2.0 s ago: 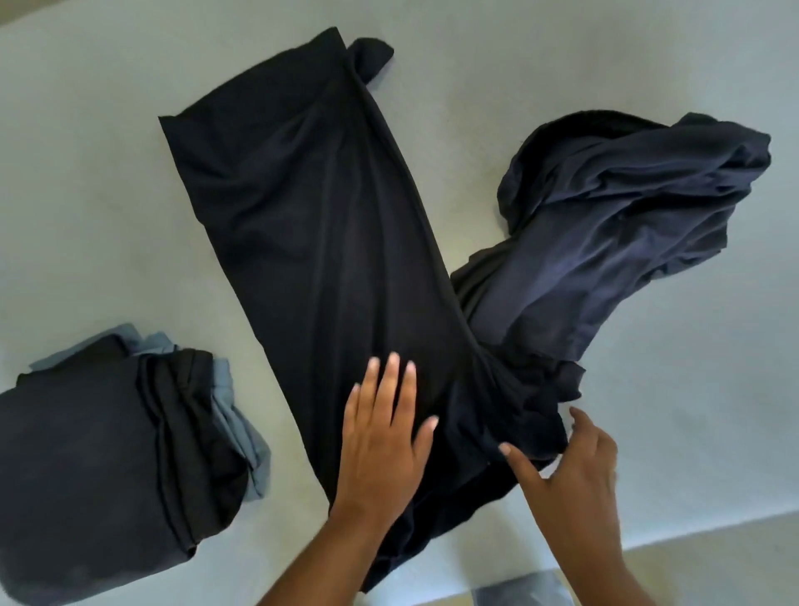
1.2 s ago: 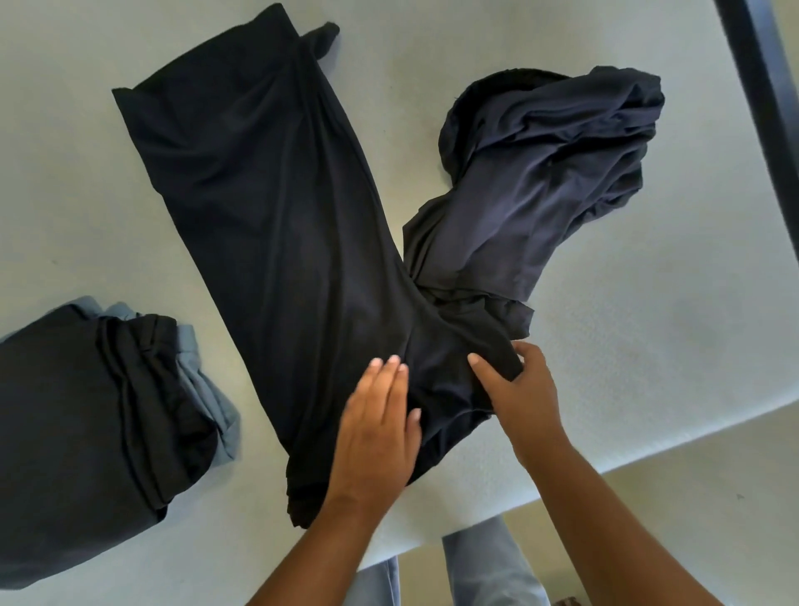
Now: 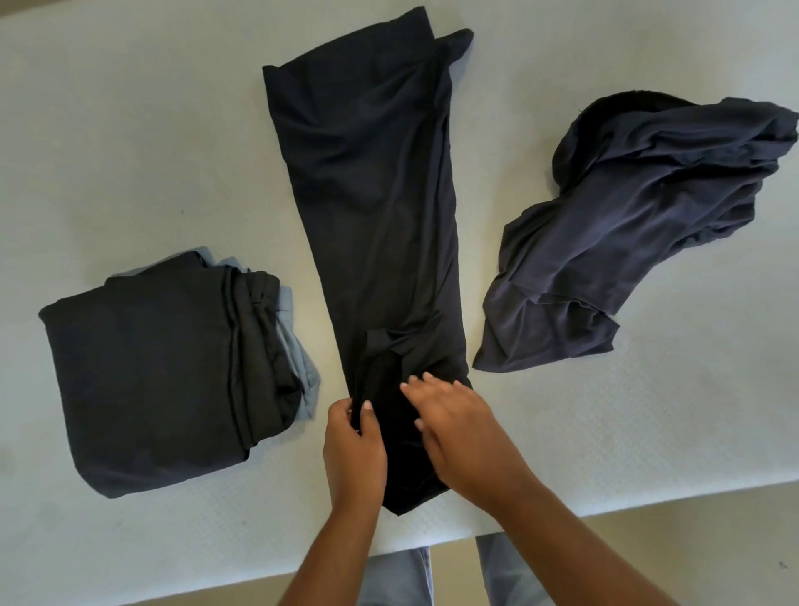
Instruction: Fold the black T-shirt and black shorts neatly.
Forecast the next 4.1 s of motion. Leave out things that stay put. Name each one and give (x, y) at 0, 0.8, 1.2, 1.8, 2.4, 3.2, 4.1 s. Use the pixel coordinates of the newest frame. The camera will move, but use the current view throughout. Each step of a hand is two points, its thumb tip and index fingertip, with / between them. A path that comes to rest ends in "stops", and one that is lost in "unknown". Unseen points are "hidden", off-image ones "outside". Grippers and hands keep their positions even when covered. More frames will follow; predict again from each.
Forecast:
black T-shirt: (385, 244) (390, 249) (386, 264) (385, 233) (387, 232) (383, 226) (340, 244)
left hand: (363, 401)/(360, 400) (339, 390)/(387, 361) (349, 365)/(364, 376) (341, 335)/(348, 371) (366, 392)/(368, 346) (319, 186)/(295, 189) (257, 234)/(278, 238)
right hand: (422, 420)/(406, 383) (466, 375)/(428, 345) (453, 351)/(455, 368) (457, 293)/(462, 325) (461, 348)/(433, 314) (419, 157)/(448, 139) (354, 213)/(352, 223)

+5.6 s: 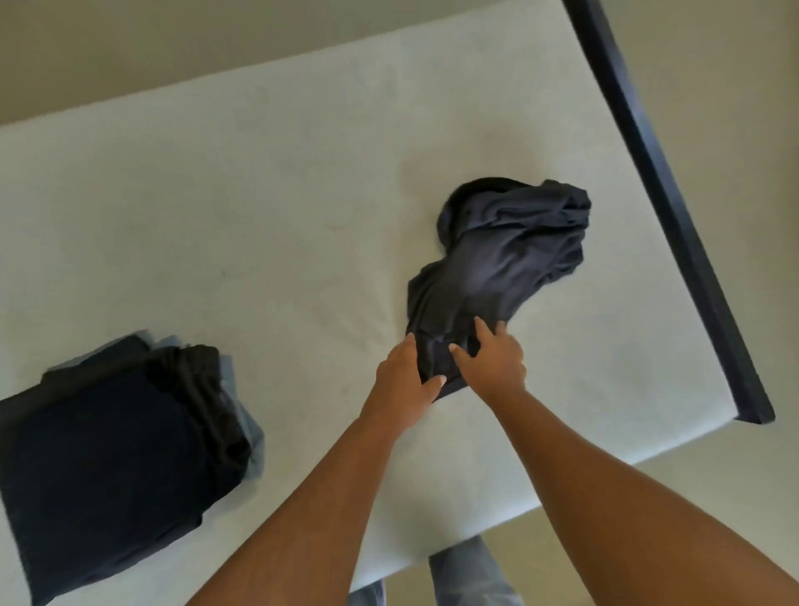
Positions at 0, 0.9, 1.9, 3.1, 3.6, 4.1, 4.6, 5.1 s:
black shorts: (493, 269) (650, 485) hidden hidden hidden hidden hidden hidden
left hand: (444, 373)/(411, 330) (541, 565)/(531, 537) unknown
right hand: (454, 346)/(474, 326) (582, 358)/(521, 375) outside/(511, 538) unknown

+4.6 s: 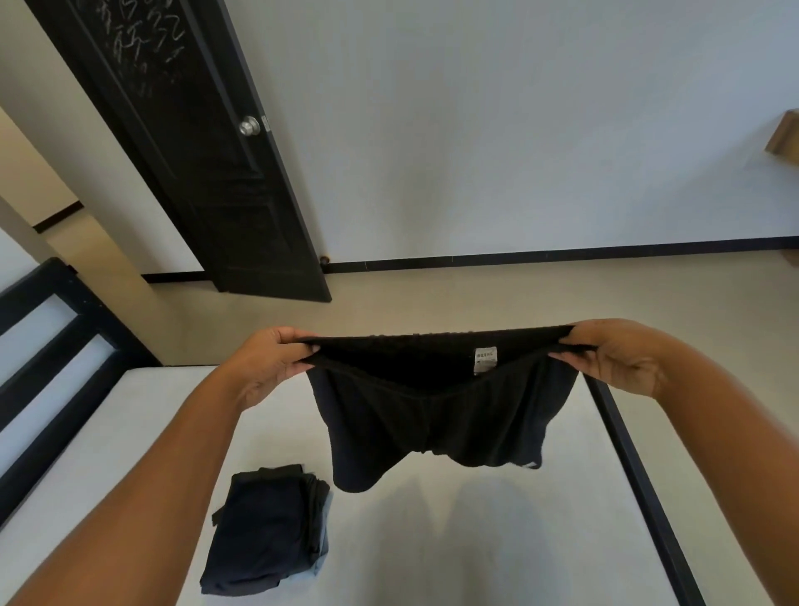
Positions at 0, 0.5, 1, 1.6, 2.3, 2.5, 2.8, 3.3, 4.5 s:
black shorts: (437, 400) (453, 406) (432, 461) (430, 381) (423, 404) (414, 380) (424, 357) (430, 430) (390, 479)
left hand: (313, 355)/(321, 345) (297, 366)/(304, 358) (326, 326)/(335, 348) (408, 340)/(424, 334) (383, 334)/(362, 327) (370, 297)/(358, 284) (361, 244)/(374, 246) (379, 377)/(400, 393) (333, 448)/(326, 422)
right hand: (564, 346)/(551, 338) (552, 334)/(552, 339) (522, 300)/(526, 338) (419, 314)/(417, 298) (467, 299)/(456, 291) (476, 284)/(457, 292) (457, 318)/(440, 321) (462, 326)/(436, 340) (430, 431)/(423, 422)

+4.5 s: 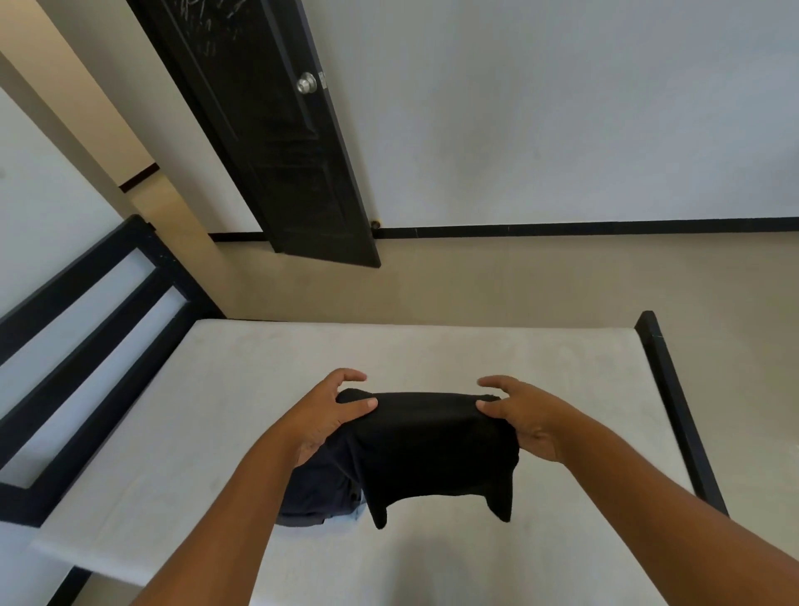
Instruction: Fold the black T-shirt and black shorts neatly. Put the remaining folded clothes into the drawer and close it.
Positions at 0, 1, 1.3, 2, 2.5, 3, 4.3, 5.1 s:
black T-shirt: (315, 487) (315, 487) (315, 487) (315, 487) (312, 470) (313, 470) (318, 457) outside
black shorts: (434, 447) (343, 480) (377, 508) (431, 483) (443, 473) stops
stack of folded dark and gray clothes: (322, 494) (322, 494) (322, 494) (322, 494) (320, 472) (322, 472) (335, 450) outside
left hand: (380, 411)/(374, 385) (282, 461)/(284, 460) (322, 472)/(318, 475) (391, 454)/(383, 444) (303, 467)/(278, 465) (300, 459)/(296, 475) (313, 424)/(319, 433) outside
right hand: (477, 405)/(471, 394) (374, 428)/(382, 429) (406, 452)/(416, 454) (454, 452)/(474, 442) (319, 465)/(359, 464) (331, 456)/(365, 472) (365, 452)/(382, 452) outside

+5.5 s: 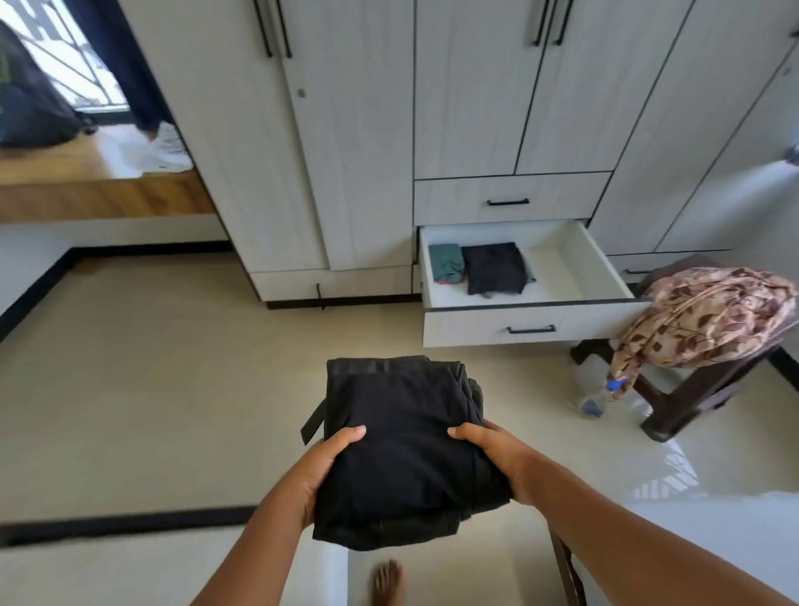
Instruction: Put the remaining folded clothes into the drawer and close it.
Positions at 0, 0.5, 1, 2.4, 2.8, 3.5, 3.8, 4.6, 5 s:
black T-shirt: (406, 452) (447, 344) (540, 273) (550, 268) stops
stack of folded dark and gray clothes: (406, 447) (448, 344) (540, 274) (546, 265) stops
left hand: (370, 429)/(371, 441) (424, 316)/(424, 329) (524, 252)/(513, 266) (539, 262)/(525, 271) (544, 273)/(527, 266) (540, 245)/(519, 236) (523, 256)/(491, 261) (329, 560)/outside outside
right hand: (447, 429)/(458, 425) (487, 329)/(498, 335) (570, 264)/(574, 272) (560, 263)/(574, 258) (557, 279)/(562, 264) (556, 233)/(555, 220) (530, 238)/(519, 234) (333, 509)/(296, 495) outside

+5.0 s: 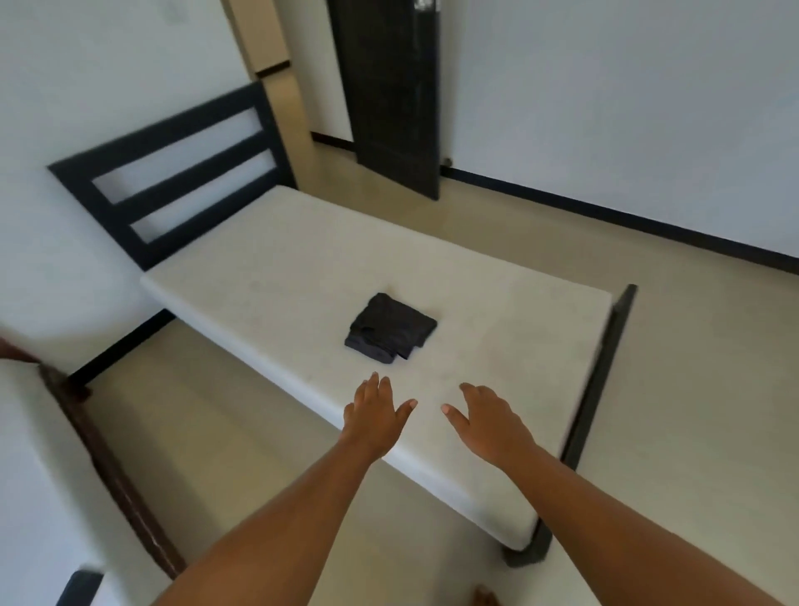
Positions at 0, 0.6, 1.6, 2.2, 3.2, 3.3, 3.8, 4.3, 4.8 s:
black shorts: (391, 327) (391, 327) (386, 325) (441, 375) outside outside hidden outside outside
left hand: (411, 398)/(382, 375) (377, 317)/(354, 311) (379, 313)/(380, 323) (427, 350)/(436, 358) outside outside unknown
right hand: (445, 403)/(465, 386) (404, 316)/(422, 314) (396, 321)/(400, 330) (462, 375)/(464, 379) outside unknown

